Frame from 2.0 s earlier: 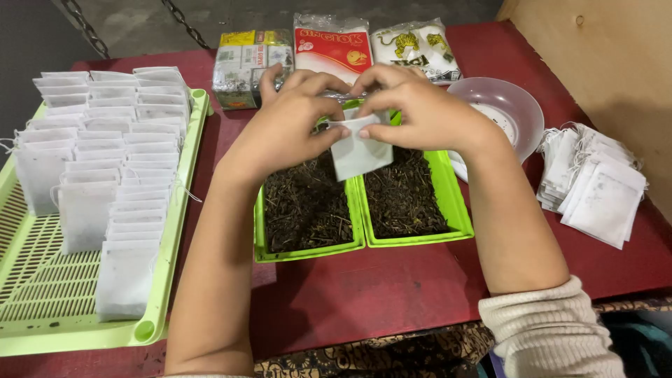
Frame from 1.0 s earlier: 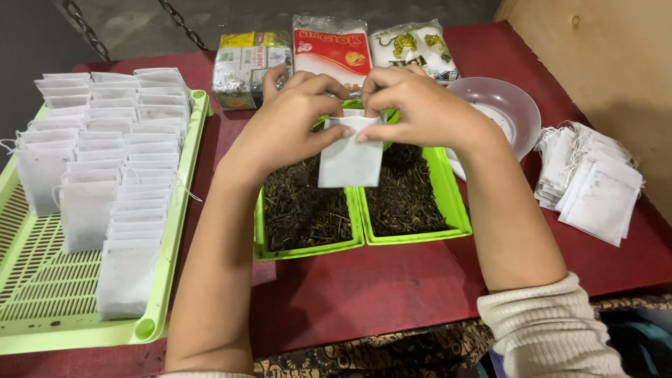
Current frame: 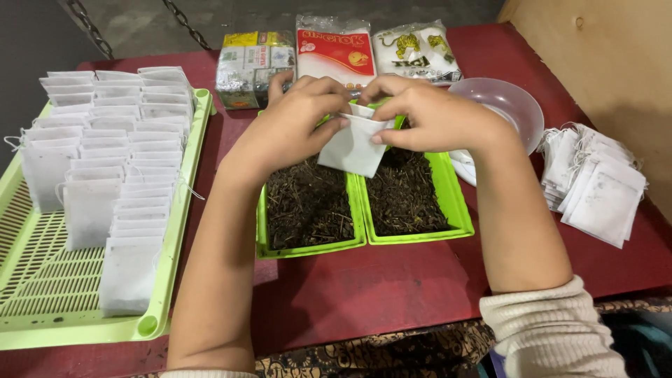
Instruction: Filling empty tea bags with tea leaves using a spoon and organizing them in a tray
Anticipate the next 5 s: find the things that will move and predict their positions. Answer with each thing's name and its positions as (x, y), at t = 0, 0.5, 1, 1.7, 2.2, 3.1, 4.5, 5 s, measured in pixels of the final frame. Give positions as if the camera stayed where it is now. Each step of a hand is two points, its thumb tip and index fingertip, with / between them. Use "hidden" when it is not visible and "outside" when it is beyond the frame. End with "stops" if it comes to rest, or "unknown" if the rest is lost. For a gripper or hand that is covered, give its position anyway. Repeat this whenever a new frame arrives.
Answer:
white drawstring tea bag: (355, 143) (347, 116) (340, 100) (342, 122) (344, 124) (319, 129) (323, 137) (323, 137)
green plastic spoon: hidden (382, 137) (382, 137) (382, 137) (382, 137) (391, 130) (399, 117) (409, 95)
left hand: (345, 124)/(346, 119) (346, 97)/(347, 65) (352, 131)/(345, 65) (358, 159)/(358, 104) (355, 158)/(352, 100) (332, 154)/(333, 118) (334, 159)/(340, 131) (334, 159)/(339, 129)
right hand: (374, 141)/(378, 137) (370, 129)/(362, 125) (339, 122)/(355, 133) (359, 131)/(352, 114) (362, 136)/(355, 116) (406, 120)/(398, 111) (404, 96)/(391, 97) (420, 85)/(413, 77)

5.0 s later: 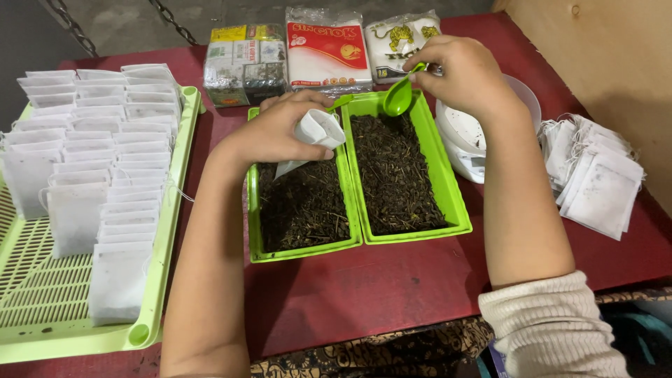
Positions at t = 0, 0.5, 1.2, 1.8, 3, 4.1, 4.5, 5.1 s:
white drawstring tea bag: (315, 134) (316, 136) (316, 138) (319, 139) (322, 148) (317, 143) stops
green plastic spoon: (403, 89) (399, 106) (387, 139) (390, 147) (357, 112) (388, 98) (395, 161) (390, 170)
left hand: (327, 157)/(332, 126) (328, 158)/(333, 128) (326, 160)/(330, 128) (327, 161)/(331, 130) (338, 165)/(341, 110) (330, 161)/(341, 121) (330, 161)/(340, 116) (330, 162)/(336, 130)
right hand: (413, 79)/(407, 71) (409, 91)/(399, 91) (399, 110)/(389, 107) (398, 108)/(394, 108) (381, 122)/(379, 115) (441, 77)/(443, 75) (401, 131)/(403, 122) (393, 145)/(394, 136)

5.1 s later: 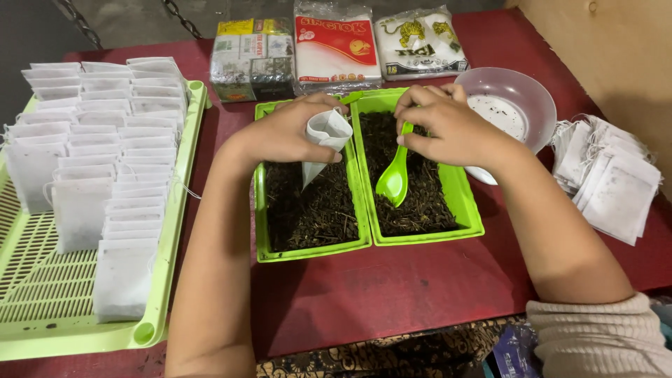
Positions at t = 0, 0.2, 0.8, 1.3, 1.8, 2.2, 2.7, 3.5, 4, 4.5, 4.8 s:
green plastic spoon: (398, 169) (401, 169) (403, 105) (373, 112) (360, 122) (383, 111) (400, 171) (398, 183) (408, 152) (401, 102) (384, 92)
left hand: (337, 161)/(343, 127) (337, 162)/(343, 128) (341, 165)/(350, 133) (343, 165)/(340, 102) (341, 164)/(351, 125) (337, 162)/(346, 115) (335, 163)/(345, 121) (336, 165)/(344, 132) (337, 164)/(345, 121) (339, 166)/(348, 131) (338, 165)/(347, 129)
right hand: (402, 143)/(403, 135) (405, 139)/(403, 134) (439, 72)/(442, 76) (419, 105)/(421, 105) (396, 158)/(397, 139) (436, 108)/(438, 108) (404, 148)/(410, 143) (402, 154)/(406, 150) (423, 117)/(427, 116) (437, 62)/(440, 58) (425, 57)/(431, 52)

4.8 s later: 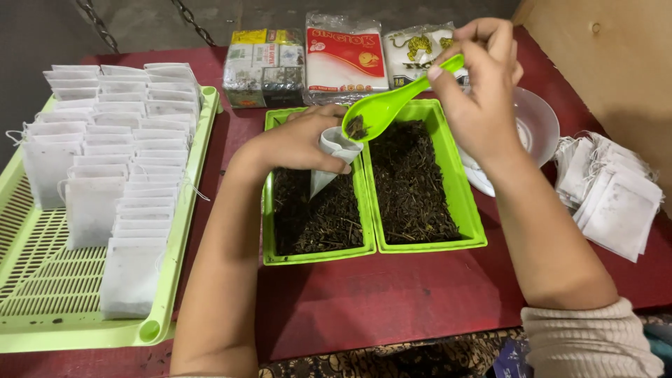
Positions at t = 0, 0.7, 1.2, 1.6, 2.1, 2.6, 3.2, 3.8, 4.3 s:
green plastic spoon: (393, 103) (385, 106) (419, 174) (412, 182) (410, 196) (406, 194) (403, 194) (399, 113) (365, 113)
left hand: (345, 172)/(355, 137) (345, 165)/(346, 103) (343, 164)/(348, 139) (342, 166)/(345, 143) (345, 167)/(345, 141) (342, 167)/(346, 140) (343, 168)/(345, 141) (346, 171)/(353, 132) (342, 167)/(354, 118)
right hand: (433, 71)/(439, 67) (419, 116)/(429, 109) (428, 146)/(426, 135) (421, 155)/(411, 142) (412, 167)/(404, 156) (407, 165)/(401, 157) (403, 163)/(400, 158) (433, 81)/(433, 78) (389, 131)/(402, 122)

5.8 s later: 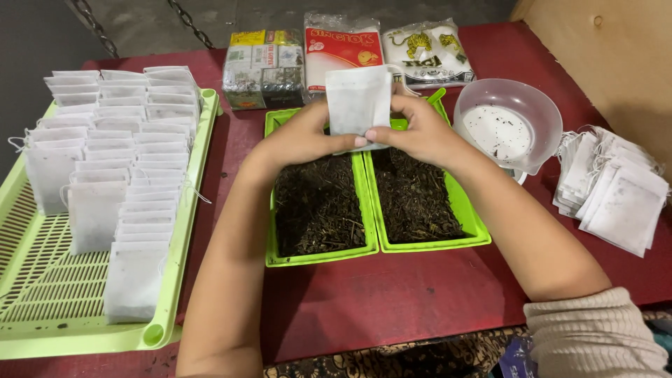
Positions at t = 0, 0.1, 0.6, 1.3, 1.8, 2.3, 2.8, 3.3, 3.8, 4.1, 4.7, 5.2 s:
white drawstring tea bag: (359, 108) (361, 112) (371, 115) (375, 117) (371, 110) (365, 114) (370, 116) (358, 119) (364, 118) (362, 111) (363, 119) (365, 106)
left hand: (363, 147)/(370, 116) (360, 150)/(368, 122) (364, 150)/(365, 131) (362, 150)/(361, 126) (362, 143)/(357, 127) (351, 152)/(347, 131) (357, 151)/(356, 128) (357, 140)/(361, 114) (357, 137)/(358, 119) (359, 138)/(355, 123) (359, 135)/(360, 119) (354, 120)/(357, 110)
right hand: (368, 135)/(366, 122) (368, 135)/(366, 124) (373, 126)/(375, 101) (373, 137)/(377, 110) (369, 149)/(369, 116) (368, 146)/(364, 114) (372, 147)/(362, 113) (371, 139)/(367, 103) (372, 135)/(369, 97) (370, 133)/(369, 118) (373, 134)/(370, 119) (375, 127)/(371, 111)

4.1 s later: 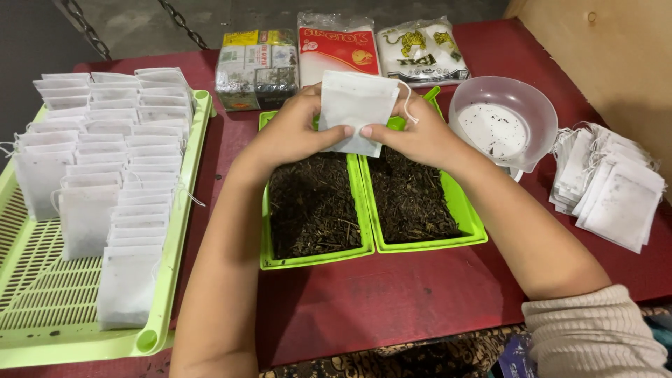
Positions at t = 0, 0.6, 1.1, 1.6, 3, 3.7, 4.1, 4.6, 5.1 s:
white drawstring tea bag: (357, 112) (358, 120) (360, 107) (416, 121) (494, 123) stops
left hand: (354, 139)/(350, 124) (354, 137)/(355, 121) (348, 121)/(352, 111) (346, 113)/(341, 117) (328, 112)/(323, 114) (323, 111)/(319, 112) (323, 111)/(323, 105) (303, 82)/(306, 62) (296, 83)/(310, 72)
right hand: (365, 134)/(364, 119) (368, 135)/(365, 120) (369, 128)/(365, 112) (436, 123)/(433, 115) (506, 107)/(511, 104) (557, 84)/(554, 77) (548, 85)/(543, 86) (511, 113)/(509, 107) (507, 119)/(509, 111)

